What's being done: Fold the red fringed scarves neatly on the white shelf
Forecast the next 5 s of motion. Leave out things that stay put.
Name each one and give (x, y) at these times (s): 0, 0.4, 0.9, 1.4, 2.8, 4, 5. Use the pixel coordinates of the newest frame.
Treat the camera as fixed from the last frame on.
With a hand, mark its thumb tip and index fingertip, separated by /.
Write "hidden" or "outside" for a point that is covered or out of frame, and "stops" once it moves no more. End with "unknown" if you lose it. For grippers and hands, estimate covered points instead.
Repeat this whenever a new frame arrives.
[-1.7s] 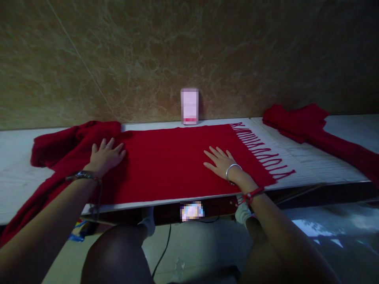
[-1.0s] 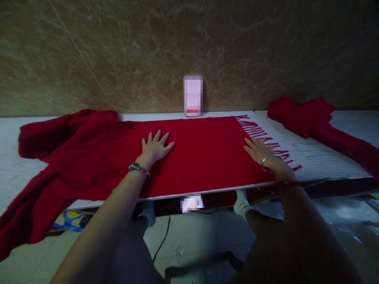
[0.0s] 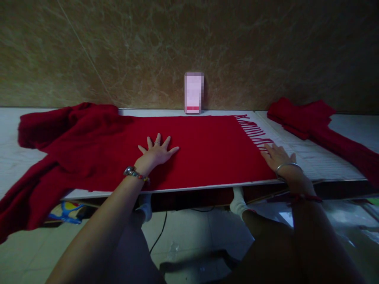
left hand: (178, 146)/(169, 136) (184, 143)/(176, 135) (178, 144)/(169, 135) (183, 145)/(177, 136) (159, 150)/(151, 140) unknown
right hand: (261, 150)/(262, 144) (215, 155)/(212, 145) (258, 148)/(258, 141) (206, 150)/(203, 142) (216, 153)/(214, 144) (225, 131)/(224, 125) (236, 127)/(234, 123)

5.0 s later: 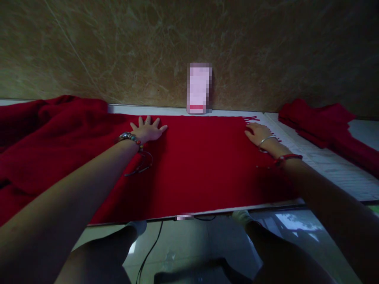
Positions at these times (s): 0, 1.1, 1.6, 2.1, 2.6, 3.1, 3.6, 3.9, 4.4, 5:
red fringed scarf: (166, 162) (168, 163) (163, 164) (158, 174) (158, 179) (160, 177) (162, 164) (163, 154) stops
left hand: (166, 125)/(158, 118) (151, 120)/(152, 116) (133, 111)/(132, 112) (115, 163)/(124, 161) (103, 177)/(125, 168) (146, 173)/(158, 167) (175, 171)/(174, 152) (176, 159)/(175, 142) (142, 167)/(168, 155) (139, 161)/(162, 151)
right hand: (245, 130)/(241, 126) (229, 120)/(223, 119) (244, 118)/(241, 115) (281, 156)/(276, 158) (292, 166)/(286, 167) (262, 175)/(244, 168) (253, 167)/(236, 158) (249, 155)/(235, 148) (257, 154)/(242, 148) (259, 159)/(246, 153)

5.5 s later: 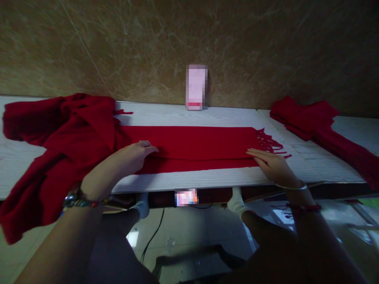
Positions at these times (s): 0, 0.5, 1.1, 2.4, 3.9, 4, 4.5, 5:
left hand: (141, 153)/(157, 152) (139, 161)/(155, 159) (139, 166)/(149, 170) (197, 160)/(196, 146) (200, 143)/(197, 134) (200, 142)/(197, 134) unknown
right hand: (254, 156)/(242, 153) (258, 160)/(244, 158) (262, 158)/(247, 156) (246, 156)/(242, 146) (258, 129)/(255, 128) (247, 129)/(246, 129) (257, 128)/(258, 124) (261, 130)/(261, 130)

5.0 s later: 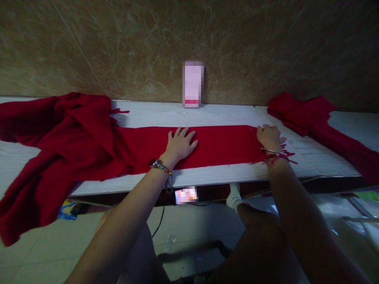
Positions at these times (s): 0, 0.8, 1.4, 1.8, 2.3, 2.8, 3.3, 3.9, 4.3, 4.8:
right hand: (258, 126)/(259, 126) (240, 129)/(237, 125) (267, 129)/(266, 123) (267, 139)/(264, 138) (264, 143)/(259, 142) (264, 144)/(258, 142) (269, 143)/(264, 138) (256, 142)/(256, 134) (252, 146)/(250, 138) (227, 147)/(225, 135)

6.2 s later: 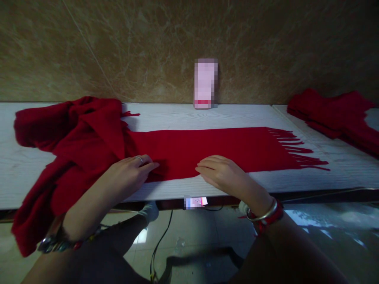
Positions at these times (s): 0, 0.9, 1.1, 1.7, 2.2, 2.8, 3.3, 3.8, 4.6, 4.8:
left hand: (146, 169)/(158, 165) (148, 176)/(158, 175) (148, 176)/(158, 175) (180, 158)/(181, 146) (189, 160)/(177, 144) (197, 146)/(190, 135) (185, 140)/(169, 133) (181, 141)/(164, 136) (146, 135)/(153, 132) (146, 138)/(155, 137)
right hand: (202, 173)/(196, 174) (203, 175)/(196, 174) (204, 175)/(195, 174) (203, 159)/(196, 151) (199, 165)/(196, 149) (211, 156)/(211, 142) (211, 156)/(211, 142) (211, 156)/(212, 143) (189, 146)/(190, 134) (190, 145)/(190, 134)

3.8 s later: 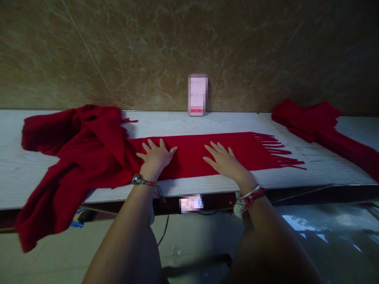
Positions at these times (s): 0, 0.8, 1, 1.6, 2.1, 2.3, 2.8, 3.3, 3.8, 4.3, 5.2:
left hand: (176, 145)/(161, 140) (143, 139)/(150, 137) (144, 142)/(152, 141) (145, 141)/(143, 138) unknown
right hand: (203, 159)/(204, 146) (183, 149)/(184, 139) (184, 149)/(185, 138) (185, 149)/(185, 139) (186, 149)/(186, 139) (186, 149)/(186, 139) (195, 147)/(194, 138) (249, 135)/(251, 132) (205, 160)/(201, 149) (255, 152)/(253, 145) (196, 170)/(192, 160)

